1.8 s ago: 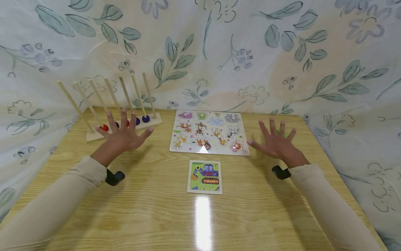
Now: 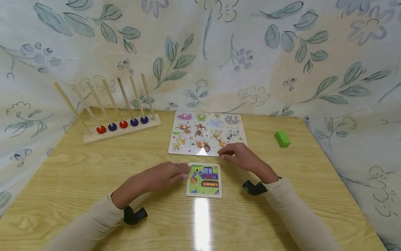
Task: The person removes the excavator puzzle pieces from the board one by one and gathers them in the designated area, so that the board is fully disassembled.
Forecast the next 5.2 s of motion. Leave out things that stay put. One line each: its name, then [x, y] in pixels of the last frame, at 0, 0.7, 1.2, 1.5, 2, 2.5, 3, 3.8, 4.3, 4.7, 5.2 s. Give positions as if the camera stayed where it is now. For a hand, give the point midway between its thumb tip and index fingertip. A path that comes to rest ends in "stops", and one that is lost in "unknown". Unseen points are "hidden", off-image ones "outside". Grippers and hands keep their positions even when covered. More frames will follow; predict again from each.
green jigsaw piece with excavator arm: [196, 171] [196, 171] [196, 171] [196, 171] [195, 170] [194, 170] [195, 170] [196, 170] [197, 170] [197, 167] [207, 163]
left hand: [191, 174] [200, 191] stops
right hand: [221, 156] [209, 162] [201, 164] [199, 166] [195, 166] [195, 165] [195, 165] [197, 165] [197, 167] [198, 164] [209, 160]

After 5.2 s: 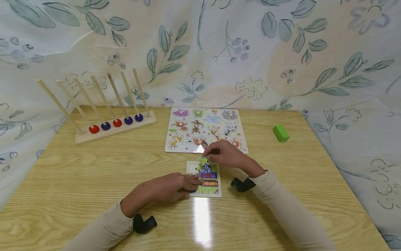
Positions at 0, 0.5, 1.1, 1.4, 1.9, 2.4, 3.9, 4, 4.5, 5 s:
green jigsaw piece with excavator arm: [204, 161] [219, 159] [226, 161] stops
right hand: [207, 158] [221, 154] [228, 157] [229, 158] [229, 158] [226, 156] [196, 163] [196, 163] [194, 166] [196, 160]

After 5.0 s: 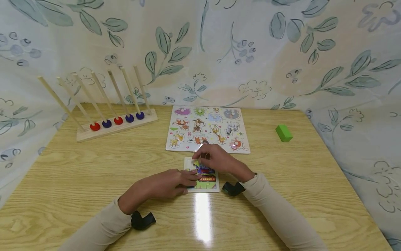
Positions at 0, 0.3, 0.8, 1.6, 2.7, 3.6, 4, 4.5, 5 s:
jigsaw piece with blue excavator cab: [199, 165] [200, 165] [203, 163] [212, 160] [231, 160] [240, 162] stops
right hand: [197, 160] [198, 162] [201, 159] [212, 156] [231, 156] [241, 158] [240, 158] [240, 158] [235, 158]

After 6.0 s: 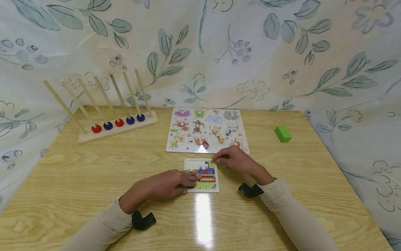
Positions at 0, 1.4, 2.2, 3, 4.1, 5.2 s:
right hand: [216, 161] [207, 165] [208, 160] [208, 162] [208, 161] [205, 159]

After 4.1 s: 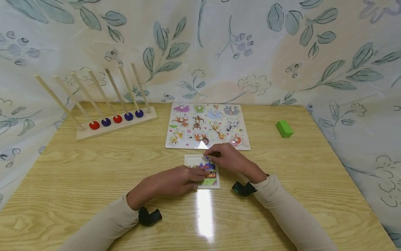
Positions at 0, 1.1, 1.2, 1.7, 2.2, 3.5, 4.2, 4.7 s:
green and blue corner jigsaw piece: [209, 160] [207, 158] [207, 157] [216, 158] [229, 158] [252, 161] stops
left hand: [204, 183] [205, 185] [204, 185] [203, 185] [203, 184] [203, 185] [199, 190] [198, 188]
right hand: [208, 158] [205, 155] [206, 155] [216, 153] [229, 151] [254, 157] [254, 156] [239, 154]

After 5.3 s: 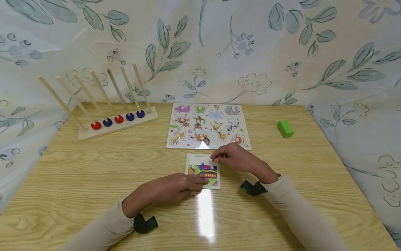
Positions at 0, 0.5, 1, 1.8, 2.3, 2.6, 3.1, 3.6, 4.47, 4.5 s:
left hand: [202, 192] [194, 175] [193, 172] stops
right hand: [215, 160] [206, 164] [201, 165] [198, 167] stops

